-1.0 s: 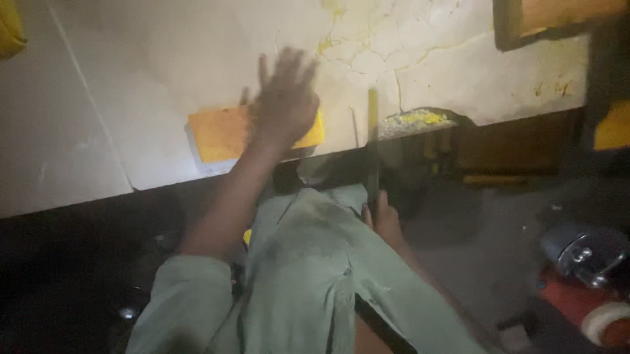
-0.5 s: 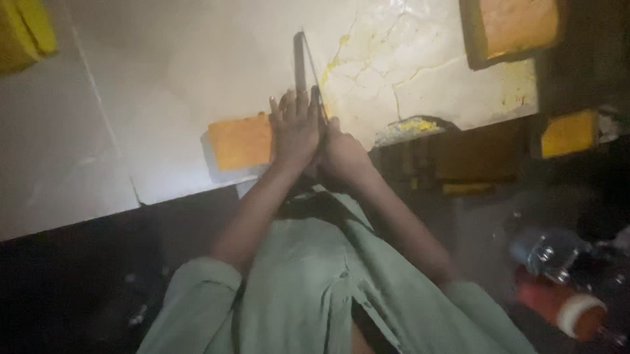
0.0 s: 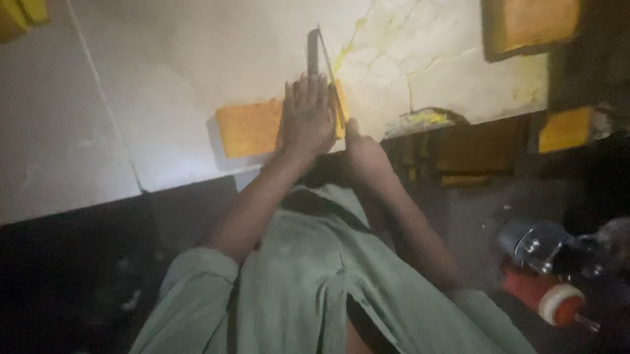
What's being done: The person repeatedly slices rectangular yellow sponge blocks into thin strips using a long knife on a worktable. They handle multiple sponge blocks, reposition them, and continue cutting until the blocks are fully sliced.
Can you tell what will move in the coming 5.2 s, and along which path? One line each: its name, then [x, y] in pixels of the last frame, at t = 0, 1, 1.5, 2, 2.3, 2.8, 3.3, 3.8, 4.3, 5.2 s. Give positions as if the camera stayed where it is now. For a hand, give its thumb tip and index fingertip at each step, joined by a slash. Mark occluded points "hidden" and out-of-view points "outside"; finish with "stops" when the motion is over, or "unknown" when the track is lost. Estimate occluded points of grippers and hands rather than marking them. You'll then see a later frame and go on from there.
long knife: [335, 87] [344, 148] [340, 146] [317, 95] [321, 114] [330, 149] [326, 149] [305, 103] [294, 74] [313, 151]
left hand: [334, 107]/[321, 72] [325, 114]/[313, 80] [321, 115]/[309, 81] [315, 113]/[304, 78] [317, 115]/[302, 79] [312, 116]/[298, 81] [309, 117]/[295, 83] [302, 115]/[290, 81] [300, 112]/[285, 76] [294, 119]/[279, 85]
right hand: [345, 151]/[351, 133] [344, 193]/[359, 182] [338, 185]/[345, 172] [327, 154]/[331, 142] [334, 183]/[339, 149] [334, 178]/[345, 193] [325, 202]/[333, 170] [317, 180]/[330, 141] [305, 155]/[318, 134] [319, 195]/[327, 174]

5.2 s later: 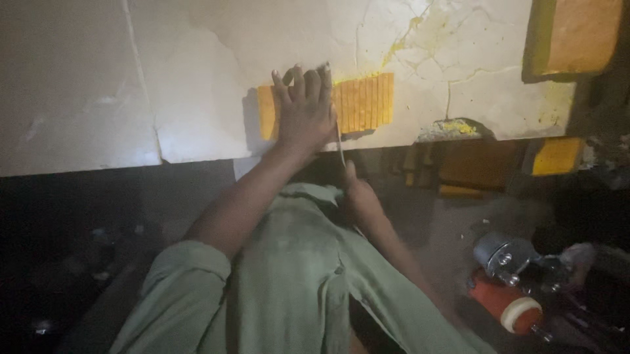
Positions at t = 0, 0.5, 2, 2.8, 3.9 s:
long knife: [340, 143] [342, 149] [314, 61] [322, 147] [292, 64]
left hand: [331, 107]/[322, 69] [326, 108]/[317, 70] [315, 105]/[308, 63] [306, 103]/[298, 66] [296, 99]/[288, 60]
right hand: [340, 188]/[350, 168] [336, 191]/[340, 181] [313, 145]/[328, 123] [317, 198]/[328, 164] [291, 150]/[308, 124]

